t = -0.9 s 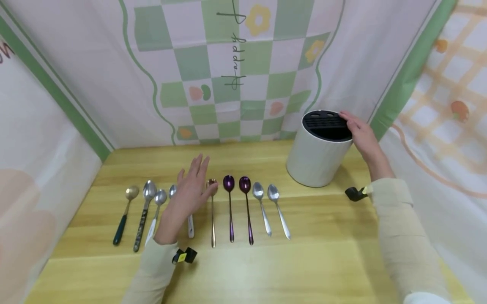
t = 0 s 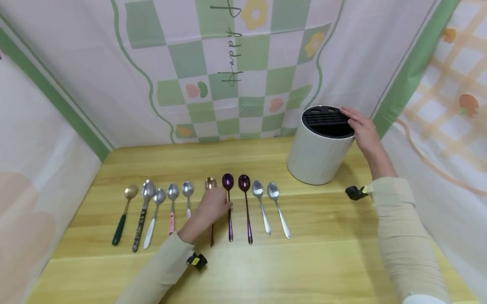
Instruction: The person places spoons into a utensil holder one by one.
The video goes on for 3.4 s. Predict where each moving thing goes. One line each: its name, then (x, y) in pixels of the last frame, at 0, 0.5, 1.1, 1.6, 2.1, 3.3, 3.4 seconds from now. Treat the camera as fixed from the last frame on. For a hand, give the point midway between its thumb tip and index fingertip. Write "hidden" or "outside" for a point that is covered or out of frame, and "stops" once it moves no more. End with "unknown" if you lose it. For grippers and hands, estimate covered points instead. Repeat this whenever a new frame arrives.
long purple metal spoon: (229, 204) (230, 205) (229, 201) (237, 183) (251, 165) (306, 112) (308, 110)
left hand: (239, 208) (240, 210) (240, 205) (249, 190) (265, 175) (320, 125) (322, 123)

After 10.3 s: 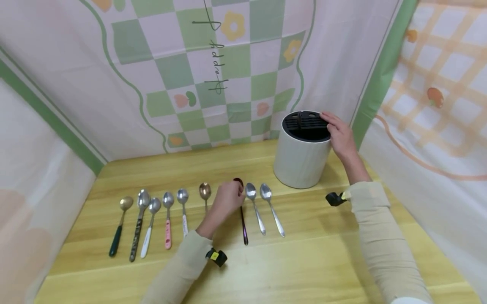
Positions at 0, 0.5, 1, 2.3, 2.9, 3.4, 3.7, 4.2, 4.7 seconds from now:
long purple metal spoon: (242, 209) (241, 211) (241, 211) (240, 207) (241, 201) (242, 196) (242, 195) (244, 192) (255, 189)
left hand: (252, 198) (252, 208) (251, 209) (250, 205) (254, 196) (257, 193) (259, 191) (263, 187) (268, 183)

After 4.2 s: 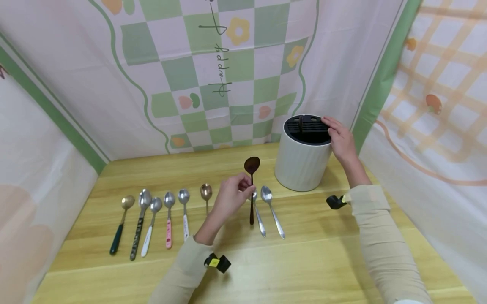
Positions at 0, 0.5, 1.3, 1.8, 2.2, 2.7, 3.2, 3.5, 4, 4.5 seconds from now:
long purple metal spoon: (252, 188) (258, 185) (270, 176) (279, 164) (289, 154) (295, 141) (301, 124) (307, 115) (309, 115) (307, 123)
left hand: (264, 188) (270, 185) (280, 174) (291, 161) (299, 152) (306, 139) (312, 121) (317, 113) (320, 114) (320, 119)

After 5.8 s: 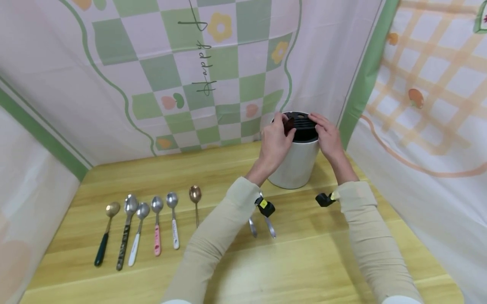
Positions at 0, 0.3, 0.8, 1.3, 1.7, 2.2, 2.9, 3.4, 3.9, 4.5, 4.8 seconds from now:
small silver spoon: (251, 221) (251, 221) (251, 221) (251, 221) (251, 221) (251, 221) (251, 221) (239, 212) (240, 211) (236, 212) (235, 212)
left hand: (301, 124) (301, 123) (299, 123) (291, 136) (280, 147) (265, 168) (256, 195) (255, 198) (252, 199) (255, 206) (255, 206)

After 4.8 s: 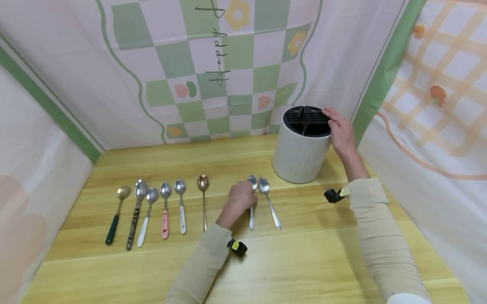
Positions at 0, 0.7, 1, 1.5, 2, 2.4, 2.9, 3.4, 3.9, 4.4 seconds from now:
small silver spoon: (252, 202) (260, 199) (270, 193) (296, 163) (314, 138) (325, 112) (331, 100) (329, 101) (330, 103) hidden
left hand: (263, 200) (268, 192) (273, 184) (286, 156) (304, 132) (322, 108) (329, 95) (328, 101) (330, 105) (328, 108)

